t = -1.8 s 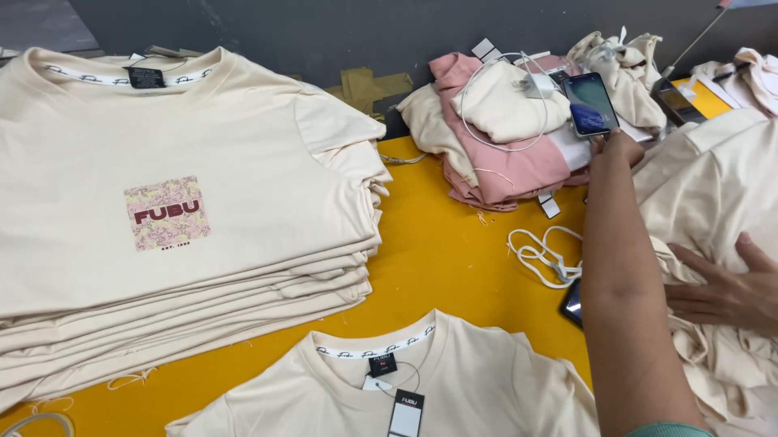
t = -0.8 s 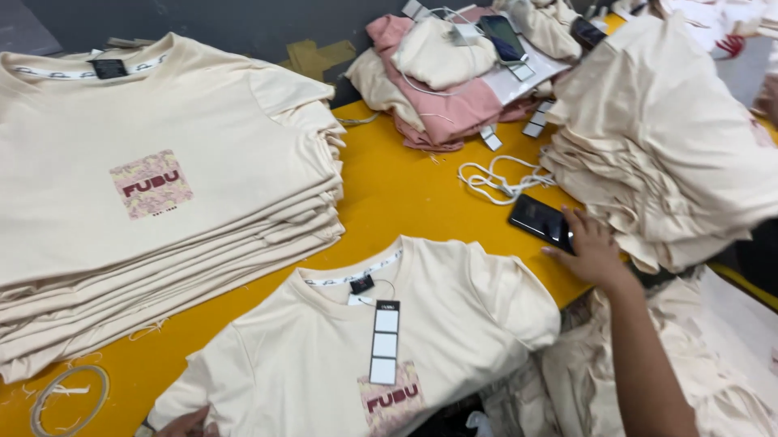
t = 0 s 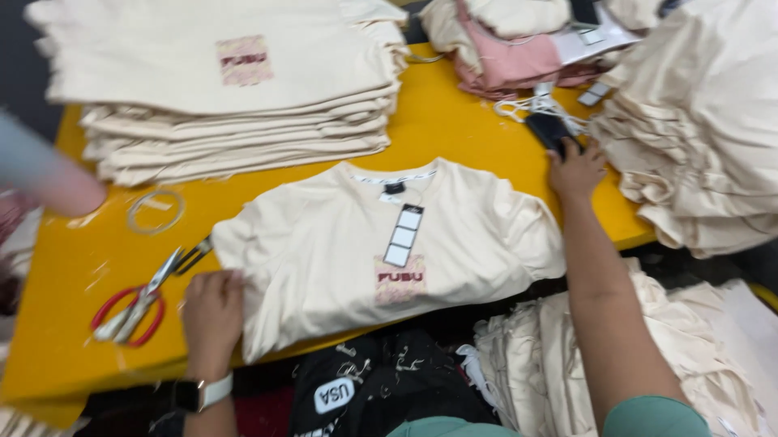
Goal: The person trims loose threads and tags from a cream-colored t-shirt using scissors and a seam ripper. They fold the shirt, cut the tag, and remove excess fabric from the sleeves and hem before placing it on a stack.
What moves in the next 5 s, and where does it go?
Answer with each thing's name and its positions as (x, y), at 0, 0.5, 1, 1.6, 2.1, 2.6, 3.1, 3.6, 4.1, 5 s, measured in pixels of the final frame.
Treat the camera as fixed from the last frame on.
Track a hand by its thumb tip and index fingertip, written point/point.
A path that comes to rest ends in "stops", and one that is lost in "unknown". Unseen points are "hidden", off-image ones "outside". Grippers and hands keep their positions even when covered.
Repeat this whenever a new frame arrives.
cream FUBU t-shirt: (389, 255) (389, 258) (386, 254) (405, 241) (408, 239) stops
black thread snips: (194, 254) (194, 254) (194, 254) (194, 254) (194, 254) (230, 269) (305, 289) (326, 304) (335, 313) (343, 308)
left hand: (236, 279)/(234, 275) (236, 246)/(213, 242) (204, 201)/(168, 188) (352, 209)/(353, 196) (333, 232)/(334, 222) (231, 267)/(232, 256) (324, 295)/(323, 276) (341, 310)/(333, 290) (347, 319)/(339, 309) (352, 314)/(347, 304)
right hand: (550, 148)/(566, 139) (344, 223)/(339, 205) (301, 259)/(310, 193) (384, 291)/(376, 289) (389, 250)/(399, 252) (359, 305)/(350, 291) (364, 299)/(356, 290) (358, 302)/(357, 302) (364, 299)/(364, 299) (365, 292)/(370, 293)

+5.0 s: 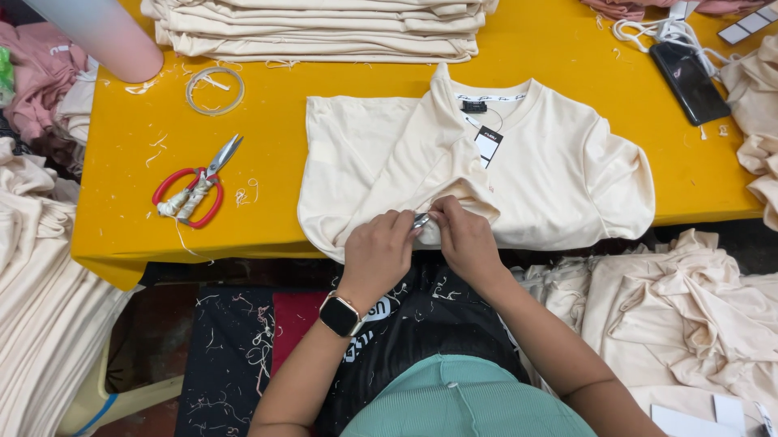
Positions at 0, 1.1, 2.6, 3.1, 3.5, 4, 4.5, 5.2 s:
black thread snips: (418, 222) (409, 222) (393, 214) (411, 213) (415, 219) (413, 210) (422, 214) (397, 199)
left hand: (415, 232)/(410, 221) (412, 230)/(405, 224) (419, 213)/(404, 203) (427, 215)/(417, 209) (430, 221)/(418, 211) (408, 220)/(406, 210) (420, 222)/(415, 210) (398, 215)/(397, 201)
right hand: (431, 212)/(436, 214) (433, 215)/(443, 203) (434, 212)/(444, 202) (435, 212)/(445, 202) (431, 213)/(440, 203) (451, 198)/(443, 193) (438, 206)/(435, 208) (469, 197)/(472, 202)

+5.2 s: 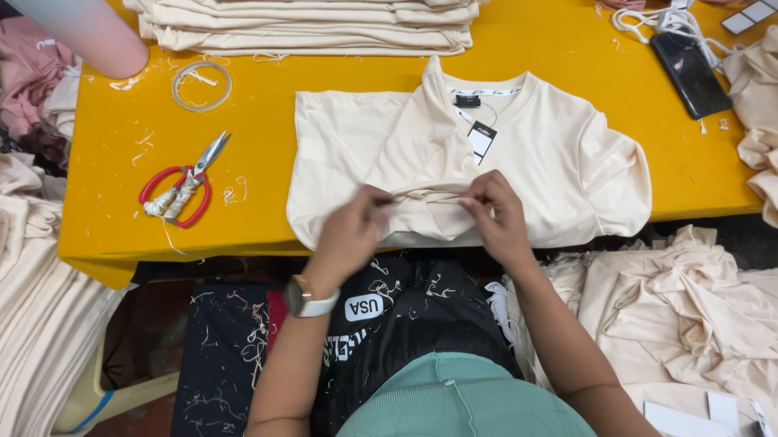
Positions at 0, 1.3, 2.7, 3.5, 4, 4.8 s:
cream FUBU t-shirt: (469, 160) (478, 166) (470, 175) (495, 181) (498, 177) (501, 172)
black thread snips: (384, 200) (215, 188) stops
left hand: (389, 215)/(388, 200) (349, 201)/(349, 179) (404, 229)/(396, 197) (429, 212)/(464, 176) (424, 226)/(428, 171) (442, 205)/(440, 191)
right hand: (462, 195)/(465, 200) (526, 188)/(511, 175) (584, 188)/(548, 225) (543, 106)/(565, 92) (469, 194)/(478, 149) (439, 208)/(452, 172)

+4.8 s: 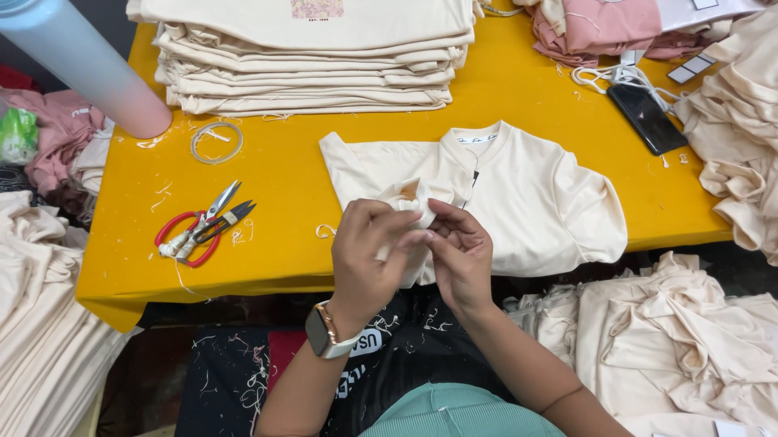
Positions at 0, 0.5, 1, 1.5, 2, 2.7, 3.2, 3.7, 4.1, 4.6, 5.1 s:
red-handled scissors: (198, 227) (198, 227) (199, 218) (155, 210) (377, 220) (404, 236) (401, 258) (406, 258) stops
left hand: (422, 228)/(419, 216) (413, 243)/(413, 242) (184, 236)/(180, 228) (172, 214)/(132, 221) (392, 241)/(381, 213) (418, 259)/(414, 238) (390, 289)/(389, 270) (395, 289)/(395, 253) (397, 292)/(399, 262) (395, 289)/(400, 259) (399, 289)/(403, 254)
right hand: (425, 237)/(435, 205) (411, 248)/(422, 207) (455, 214)/(467, 176) (440, 216)/(446, 197) (428, 217)/(437, 188) (432, 215)/(450, 172) (445, 236)/(460, 191) (443, 236)/(462, 192) (443, 236)/(463, 192) (445, 231)/(465, 191) (436, 236)/(457, 191)

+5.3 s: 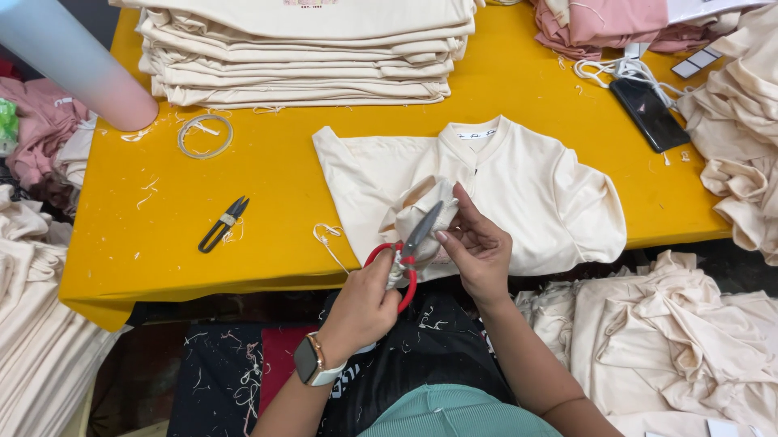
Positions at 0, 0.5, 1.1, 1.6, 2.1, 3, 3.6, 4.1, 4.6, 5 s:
cream FUBU t-shirt: (472, 195) (478, 198) (470, 202) (464, 215) (408, 183) (447, 168) (434, 159) (446, 156) stops
red-handled scissors: (405, 255) (222, 221) (206, 210) (206, 210) (206, 210) (206, 210) (206, 210) (206, 210) (214, 201) (299, 226)
left hand: (391, 290)/(401, 256) (218, 230)/(212, 225) (425, 199)/(422, 169) (269, 135)/(256, 122) (129, 7)/outside (293, 279)/(300, 271) (327, 263)/(326, 259) (374, 259)/(379, 234) (216, 220)/(198, 211) (284, 252)/(292, 215)
right hand: (439, 235)/(461, 191) (439, 229)/(465, 173) (505, 227)/(531, 194) (675, 237)/(687, 236) outside (644, 219)/(664, 228) (438, 228)/(435, 235) (416, 249)/(398, 243) (385, 235)/(383, 240) (396, 233)/(390, 236)

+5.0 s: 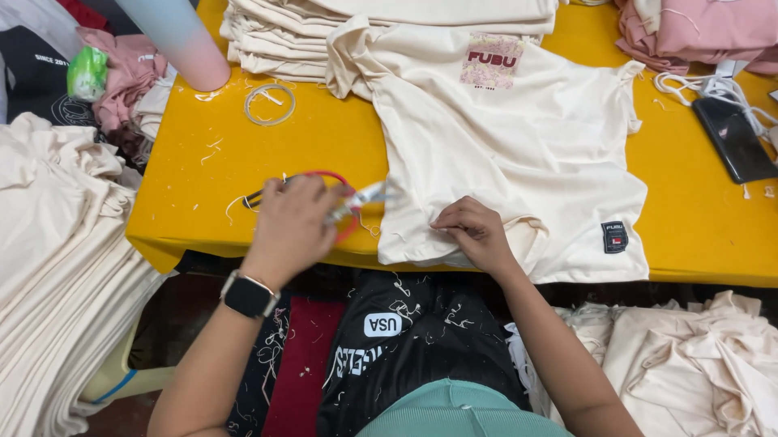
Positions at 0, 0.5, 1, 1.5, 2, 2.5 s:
cream FUBU t-shirt: (504, 155) (507, 156) (506, 156) (487, 157) (474, 162) (473, 162)
red-handled scissors: (349, 204) (365, 203) (278, 174) stops
left hand: (329, 227)/(342, 192) (348, 226)/(357, 201) (389, 243)/(385, 226) (287, 190)/(288, 170) (279, 211)/(278, 193) (286, 219)/(273, 210)
right hand: (440, 225)/(434, 227) (444, 223)/(442, 227) (455, 261)/(454, 236) (577, 255)/(604, 245) (605, 269)/(633, 261) (614, 274)/(610, 258)

